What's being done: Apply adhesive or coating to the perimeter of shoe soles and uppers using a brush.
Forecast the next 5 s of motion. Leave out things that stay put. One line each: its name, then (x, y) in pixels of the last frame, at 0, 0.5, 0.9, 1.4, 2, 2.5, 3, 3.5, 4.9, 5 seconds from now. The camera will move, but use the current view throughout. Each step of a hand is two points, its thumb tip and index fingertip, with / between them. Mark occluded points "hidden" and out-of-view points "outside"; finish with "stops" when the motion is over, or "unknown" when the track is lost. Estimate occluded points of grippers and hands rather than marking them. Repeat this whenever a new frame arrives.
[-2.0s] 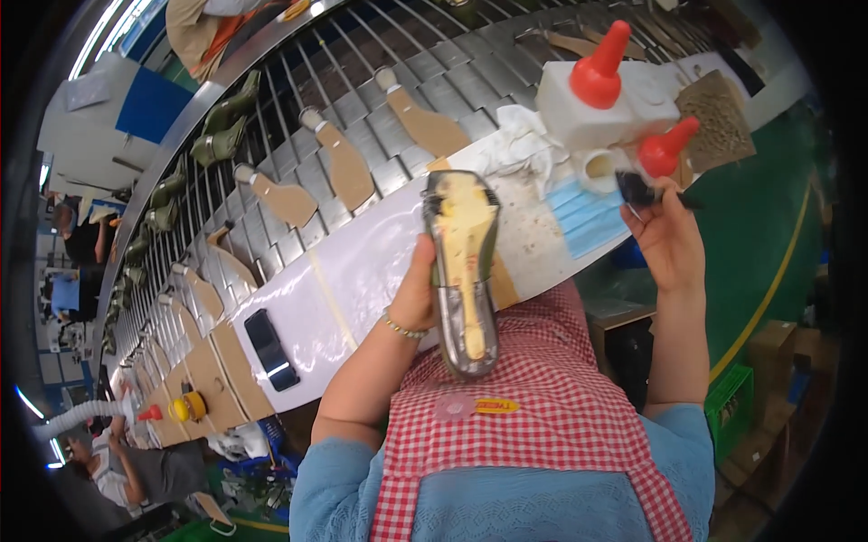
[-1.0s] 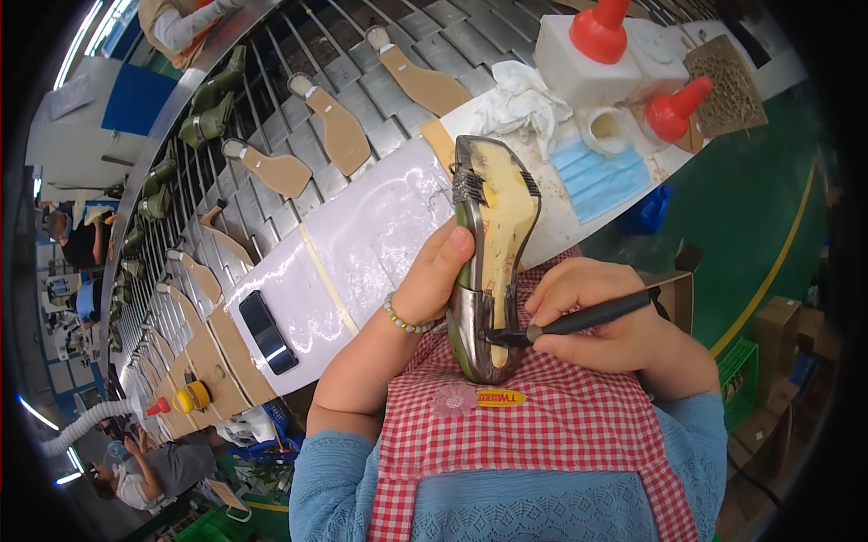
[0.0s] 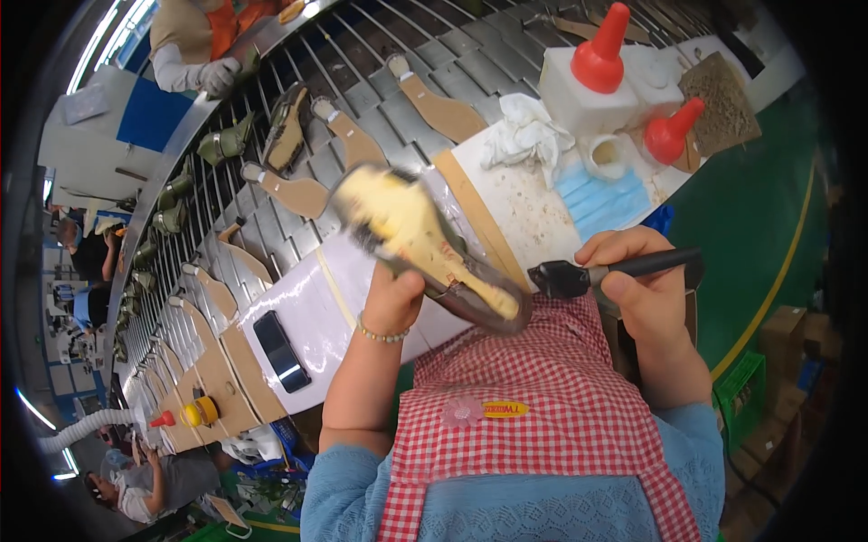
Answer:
black-handled glue brush: (613, 270) (527, 278) (525, 272) (516, 299) (537, 263) (587, 231) (583, 161) (569, 166) (616, 160) (626, 162)
olive green shoe on last: (427, 251) (419, 316) (421, 320) (422, 318) (417, 316) (333, 86) (383, 3) (399, 9) stops
olive green shoe on last: (286, 126) (286, 126) (286, 126) (286, 126) (286, 126) (286, 126) (286, 126) (286, 126) (345, 288) (345, 276)
left hand: (412, 278)/(424, 213) (468, 346)/(426, 284) (470, 350)/(444, 294) (469, 350)/(397, 287) (466, 349)/(402, 279) (290, 98)/(310, 80) (385, 9)/(378, 1) (290, 149)/(267, 116) (344, 270)/(345, 259) (337, 263)/(343, 246)
right hand: (602, 283)/(603, 257) (509, 288)/(509, 275) (504, 278)/(508, 272) (490, 310)/(498, 295) (513, 266)/(520, 256) (562, 240)/(569, 222) (565, 172)/(568, 159) (552, 176)/(557, 166) (611, 172)/(616, 157) (617, 170)/(624, 157)

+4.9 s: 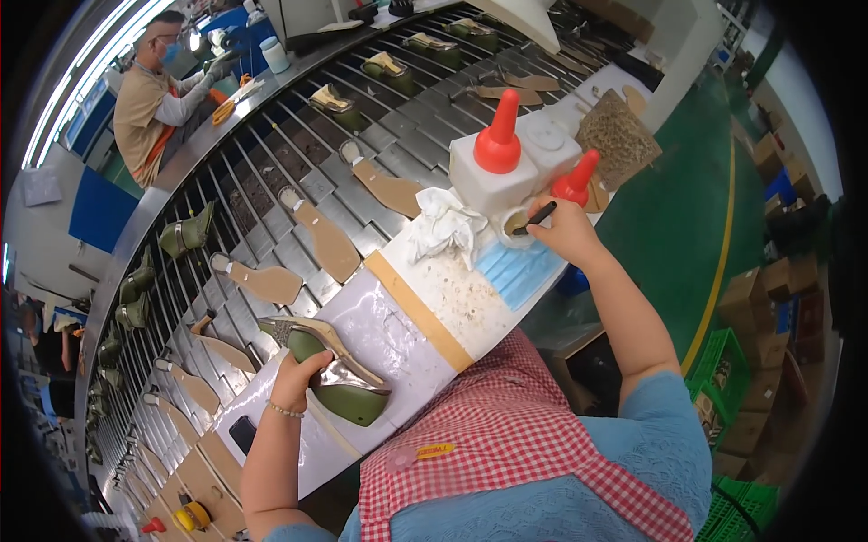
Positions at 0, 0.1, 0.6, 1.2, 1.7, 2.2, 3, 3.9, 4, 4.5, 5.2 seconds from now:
black-handled glue brush: (536, 218) (544, 217) (548, 223) (489, 370) (476, 406) (467, 404) (460, 399) (479, 389) (478, 391) (470, 429) (536, 240)
olive green shoe on last: (330, 369) (330, 358) (335, 370) (414, 386) (412, 391) (390, 394) (398, 396) (411, 406) (411, 406) (406, 415) (368, 408)
left hand: (327, 353)/(323, 344) (323, 347)/(322, 332) (382, 369)/(315, 330) (432, 376)/(378, 344) (431, 383)/(379, 359) (411, 382)/(358, 353) (409, 433)/(414, 375) (416, 448)/(426, 391) (417, 449)/(426, 392) (413, 457)/(425, 397) (361, 436)/(371, 390)
right hand: (533, 229)/(536, 215) (538, 225)/(542, 213) (556, 210)/(551, 226) (478, 384)/(474, 360) (452, 421)/(453, 405) (454, 428)/(452, 407) (430, 409)/(434, 392) (450, 400)/(451, 384) (451, 402)/(452, 386) (448, 440)/(448, 427) (528, 251)/(537, 236)

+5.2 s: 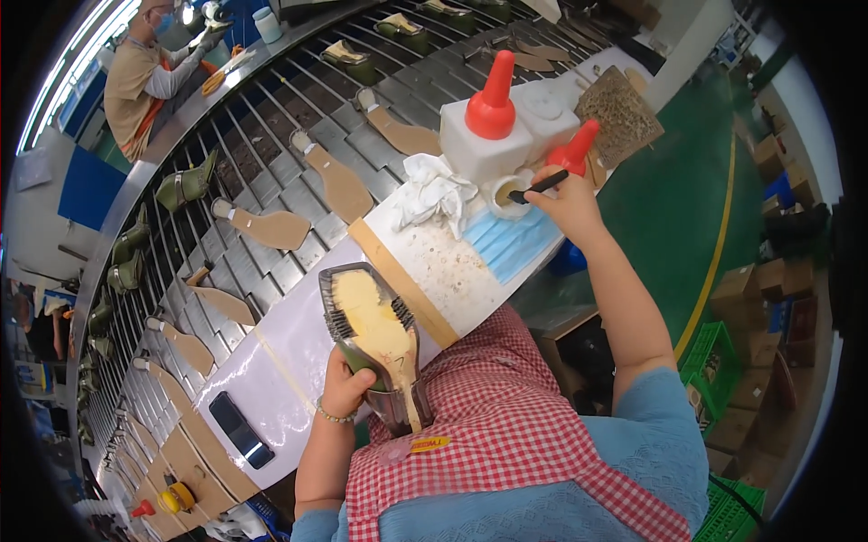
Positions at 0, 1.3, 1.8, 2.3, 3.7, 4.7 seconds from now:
black-handled glue brush: (540, 186) (500, 348) (493, 361) (499, 364) (423, 357) (450, 292)
olive green shoe on last: (376, 344) (393, 338) (381, 339) (369, 340) (355, 405) (202, 171)
left hand: (370, 373)/(377, 329) (372, 323)/(391, 299) unknown
right hand: (532, 195)/(540, 182) (490, 369)/(486, 345) (471, 381)/(471, 363) (485, 393)/(478, 367) (402, 362)/(404, 353) (438, 306)/(435, 293)

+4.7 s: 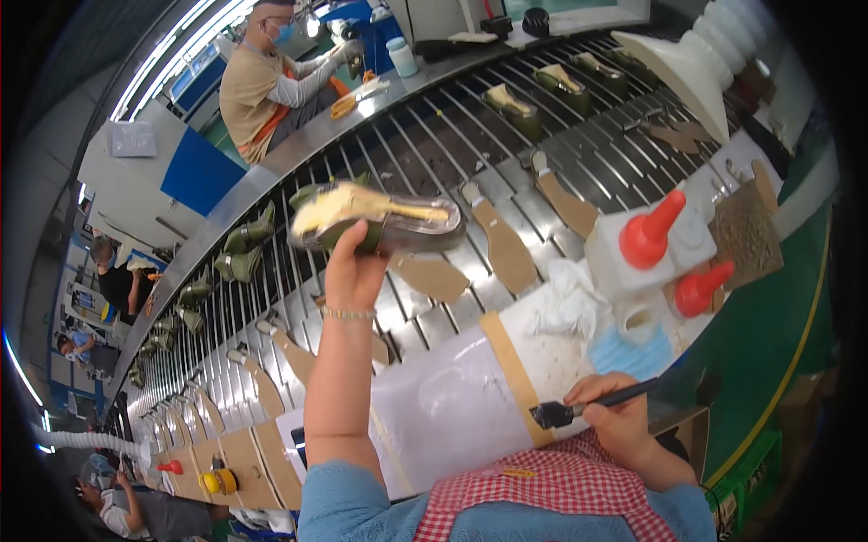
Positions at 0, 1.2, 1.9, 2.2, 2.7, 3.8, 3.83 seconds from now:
black-handled glue brush: (597, 401) (590, 345) (636, 358) (670, 332) (642, 320) (674, 347) (665, 363)
olive green shoe on last: (373, 220) (456, 137) stops
olive green shoe on last: (320, 191) (320, 208) (394, 347) (407, 437) (394, 426) (433, 457) (438, 463)
left hand: (365, 226)/(364, 204) (345, 189)/(351, 192) (323, 306)/(331, 303) (430, 389)/(420, 345) (386, 458)/(378, 394) (468, 457)/(442, 414) (471, 460)/(444, 419)
right hand: (585, 411)/(584, 399) (581, 357)/(583, 343) (620, 367)/(629, 354) (655, 343)/(669, 329) (638, 330)/(645, 319) (690, 347)/(679, 345) (690, 361)/(678, 358)

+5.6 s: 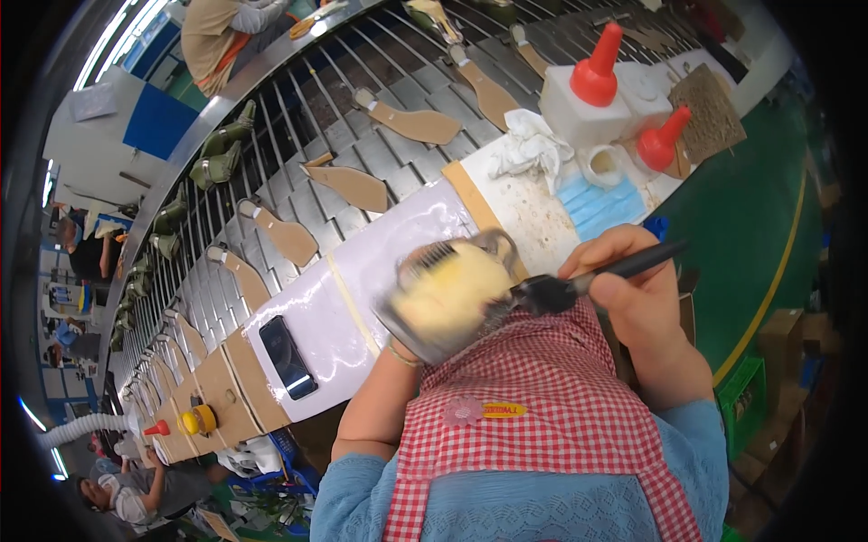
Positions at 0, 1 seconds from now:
black-handled glue brush: (597, 276) (545, 299)
olive green shoe on last: (448, 294) (471, 295)
left hand: (463, 288)/(455, 252) (431, 322)/(483, 272)
right hand: (589, 290)/(584, 266) (516, 321)/(521, 299)

